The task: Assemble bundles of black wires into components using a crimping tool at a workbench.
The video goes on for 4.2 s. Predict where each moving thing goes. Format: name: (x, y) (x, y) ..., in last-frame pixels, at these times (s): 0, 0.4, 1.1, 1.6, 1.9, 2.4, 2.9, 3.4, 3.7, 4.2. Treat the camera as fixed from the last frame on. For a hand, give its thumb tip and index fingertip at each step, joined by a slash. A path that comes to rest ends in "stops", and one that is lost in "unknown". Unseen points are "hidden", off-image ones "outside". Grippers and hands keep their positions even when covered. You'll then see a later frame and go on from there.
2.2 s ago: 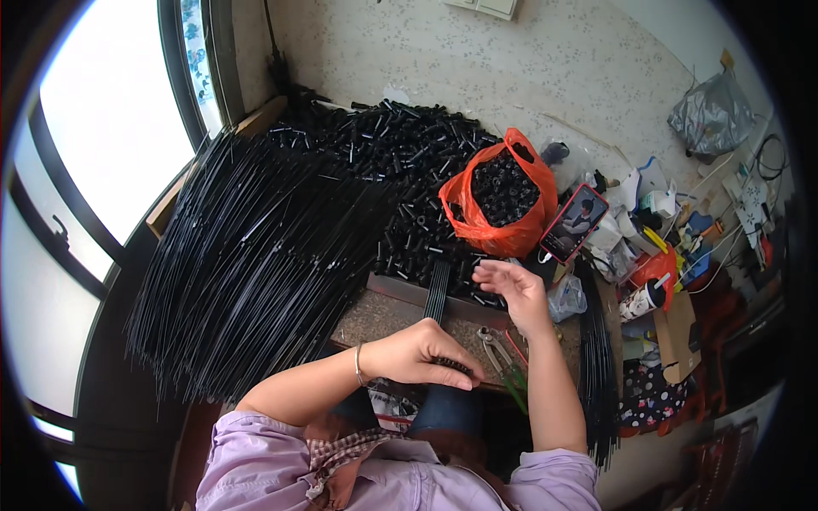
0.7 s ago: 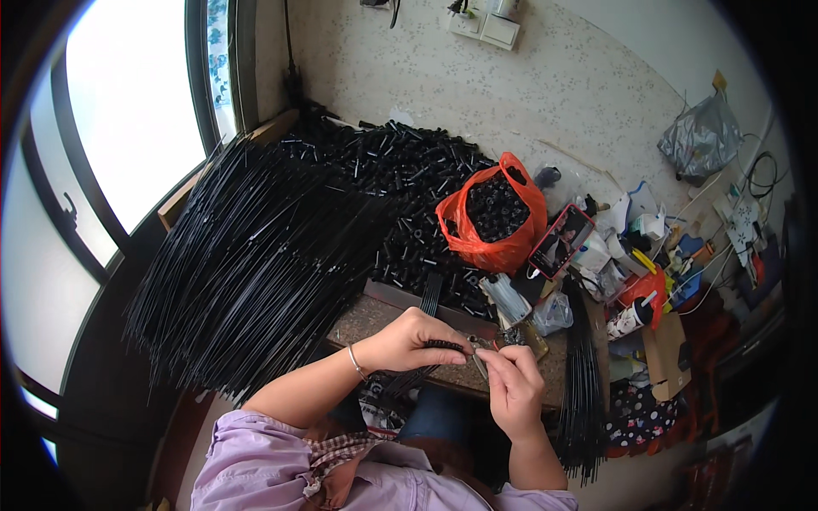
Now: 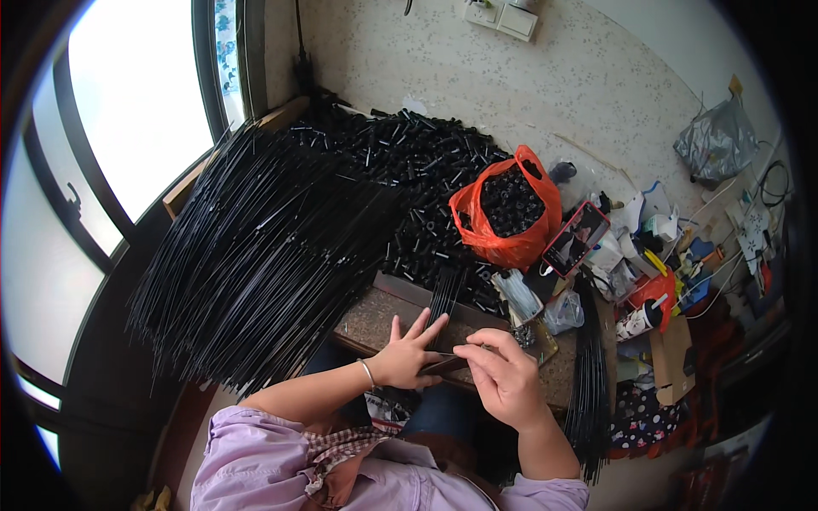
bundle of black umbrella ribs: (427, 355) (414, 373) (410, 365) (410, 367) stops
left hand: (436, 384)/(451, 348) (403, 393)/(435, 349) (399, 388)/(429, 351) stops
right hand: (470, 363)/(460, 350) (482, 311)/(476, 308) (465, 306)/(461, 302) (459, 301)/(456, 298) (475, 303)/(475, 297) (479, 310)/(474, 306) (478, 308)/(468, 305) (472, 306)/(465, 300) (468, 307)/(465, 296) (516, 302)/(519, 299)

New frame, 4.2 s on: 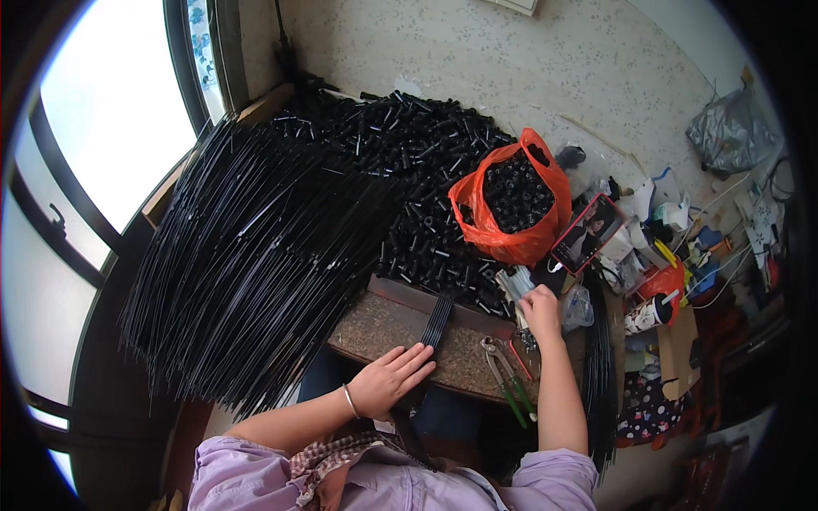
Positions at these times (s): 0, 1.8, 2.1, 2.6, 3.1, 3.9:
bundle of black umbrella ribs: (417, 381) hidden (415, 384) (415, 386) (416, 382) (484, 433)
thin metal tie wire: hidden (456, 306) (451, 303) (463, 302) (440, 297) hidden
right hand: (524, 301)/(527, 297) (477, 311)/(470, 307) (466, 308)/(465, 302) (493, 306)/(484, 300) (461, 303)/(460, 296) outside

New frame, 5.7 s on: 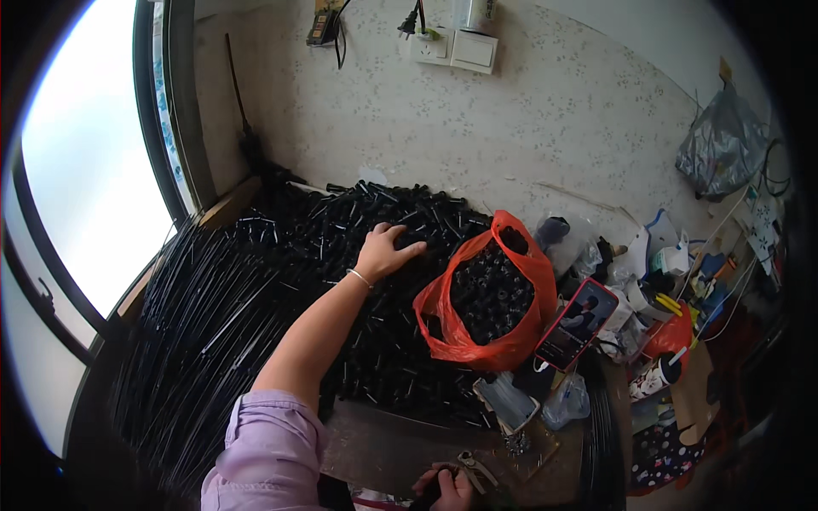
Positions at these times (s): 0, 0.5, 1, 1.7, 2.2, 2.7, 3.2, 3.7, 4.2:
bundle of black umbrella ribs: (427, 496) (431, 492) outside outside outside outside outside outside outside
long black plastic runner sleeve: hidden hidden hidden hidden hidden (378, 407) (372, 462) (340, 485) (341, 478)
thin metal tie wire: hidden hidden hidden hidden hidden hidden (428, 497) (400, 495) (394, 494)
left hand: (421, 248)/(402, 224) (402, 262)/(411, 248) (438, 318)/(446, 296) (390, 451)/(397, 425) (409, 381)/(408, 375) (394, 420)/(386, 403) (391, 464)/(394, 462) (366, 497)/(373, 486) (366, 495)/(373, 483)
right hand: (446, 469)/(436, 468) (446, 468)/(435, 468) (432, 488)/(422, 486) (408, 490)/(399, 486) (425, 486)/(418, 482) (426, 484)/(420, 480) (401, 497)/(397, 492) (399, 499)/(399, 496) (391, 499)/(395, 494)

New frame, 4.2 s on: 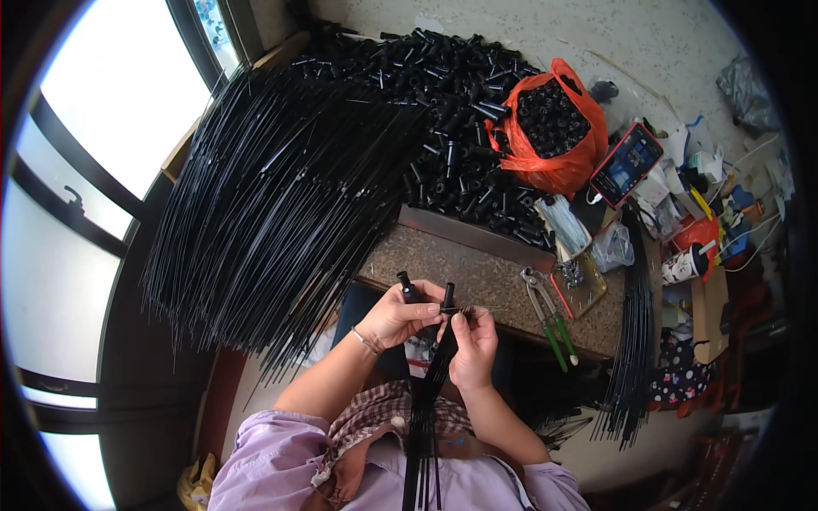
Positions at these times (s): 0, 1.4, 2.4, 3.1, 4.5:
long black plastic runner sleeve: (409, 289) (412, 306) (411, 310) (397, 261) (471, 284)
short black plastic notched cap: (449, 299) (444, 305) (451, 321) (434, 316) hidden
thin metal tie wire: (461, 310) (462, 314) (450, 329) (440, 322) hidden
left hand: (435, 308)/(442, 295) (444, 324)/(443, 302) (436, 332)/(441, 323) (434, 286)/(449, 269) (474, 291)/(479, 278)
right hand: (459, 316)/(461, 312) (452, 323)/(452, 321) (454, 334)/(438, 330) (444, 331)/(436, 328) (465, 327)/(455, 320)

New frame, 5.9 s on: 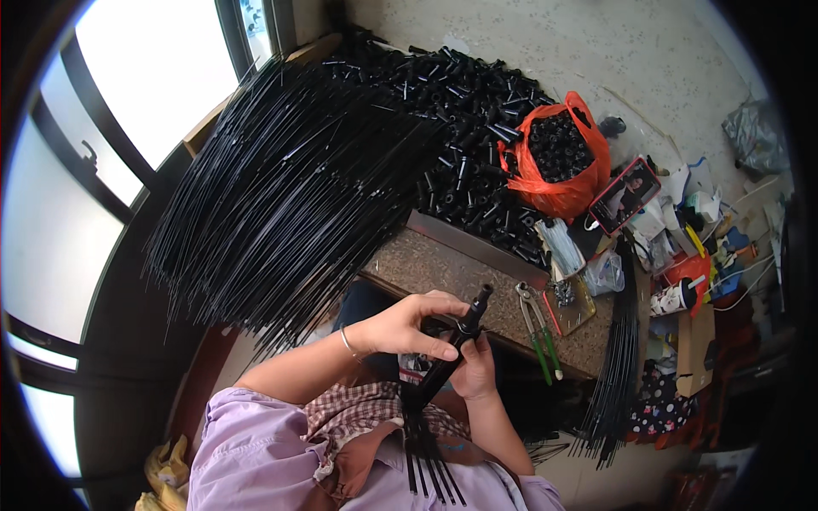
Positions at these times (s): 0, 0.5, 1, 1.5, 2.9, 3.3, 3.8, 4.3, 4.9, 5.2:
bundle of black umbrella ribs: (421, 396) (415, 391) (417, 391) (423, 409) (426, 343) (448, 327) (438, 327) (425, 329) (425, 320) (428, 316)
long black plastic runner sleeve: (476, 313) (476, 311) (484, 321) (441, 374) (446, 322) (474, 288) (466, 290) (455, 307) (441, 284) (446, 288)
thin metal tie wire: (458, 326) (458, 326) (455, 327) hidden (454, 346) hidden hidden hidden (446, 320) (451, 320)
left hand: (452, 343)/(468, 310) (459, 342)/(471, 317) (456, 347)/(469, 326) (432, 372)/(433, 364) (434, 348)/(446, 327) (435, 365)/(442, 284) (450, 335)/(448, 299) (440, 338)/(455, 313) (442, 332)/(446, 300) (443, 331)/(452, 313)
right hand: (464, 342)/(452, 324) (467, 341)/(458, 325) (474, 348)/(456, 334) (441, 390)/(428, 372) (438, 350)/(441, 334) (461, 321)/(460, 317) (455, 324)/(457, 311) (442, 339)/(447, 329) (438, 323)/(448, 320) (440, 325)/(458, 320)

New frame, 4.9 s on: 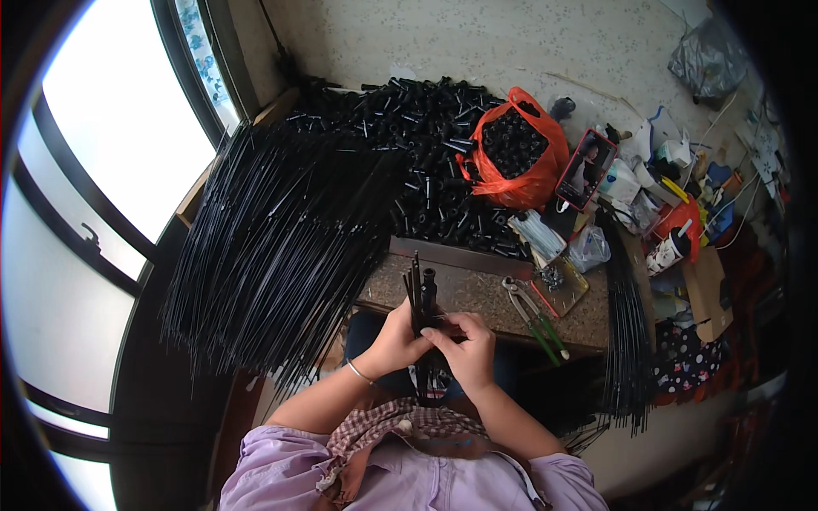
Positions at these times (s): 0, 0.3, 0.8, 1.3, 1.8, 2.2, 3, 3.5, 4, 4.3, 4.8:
bundle of black umbrella ribs: (422, 328) (424, 324) (442, 301) (456, 300) (408, 265) (425, 270) (419, 269) (418, 259) (397, 266) (394, 280) (374, 275)
green-handled crimping pliers: (534, 318) (534, 318) (534, 318) (518, 319) (501, 317) (475, 347) (479, 366) (469, 351) (468, 348) (471, 353) (493, 322)
long black plastic runner sleeve: (429, 293) (435, 296) (450, 287) (473, 288) (421, 250) (440, 262) (437, 258) (436, 242) (408, 254) (406, 271) (384, 267)
thin metal tie wire: (441, 324) (445, 323) (465, 313) (471, 320) hidden hidden hidden hidden hidden hidden hidden
left hand: (439, 336)/(437, 306) (440, 335)/(445, 317) (459, 321)/(467, 292) (482, 324)/(478, 277) (461, 320)/(435, 240) (467, 346)/(455, 262) (443, 353)/(450, 281) (459, 336)/(447, 279) (458, 308)/(435, 289) (458, 316)/(434, 288) (407, 322)/(409, 295)
right hand: (435, 329)/(443, 324) (436, 330)/(452, 322) (459, 323)/(470, 322) (519, 354)/(519, 341) (523, 367)/(533, 356) (482, 390)/(482, 368) (472, 415)/(460, 405) (467, 401)/(451, 379) (453, 387)/(452, 385) (457, 386)/(462, 379) (510, 387)/(511, 362)

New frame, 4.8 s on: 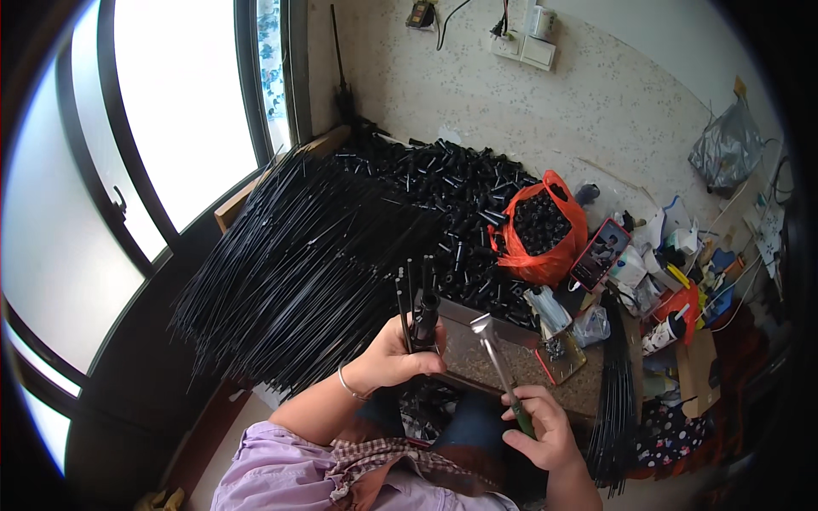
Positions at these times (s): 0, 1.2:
green-handled crimping pliers: (504, 377) (472, 388)
left hand: (441, 365)/(442, 344) (448, 328)/(448, 318)
right hand: (512, 432)/(516, 411) (474, 433)/(476, 415)

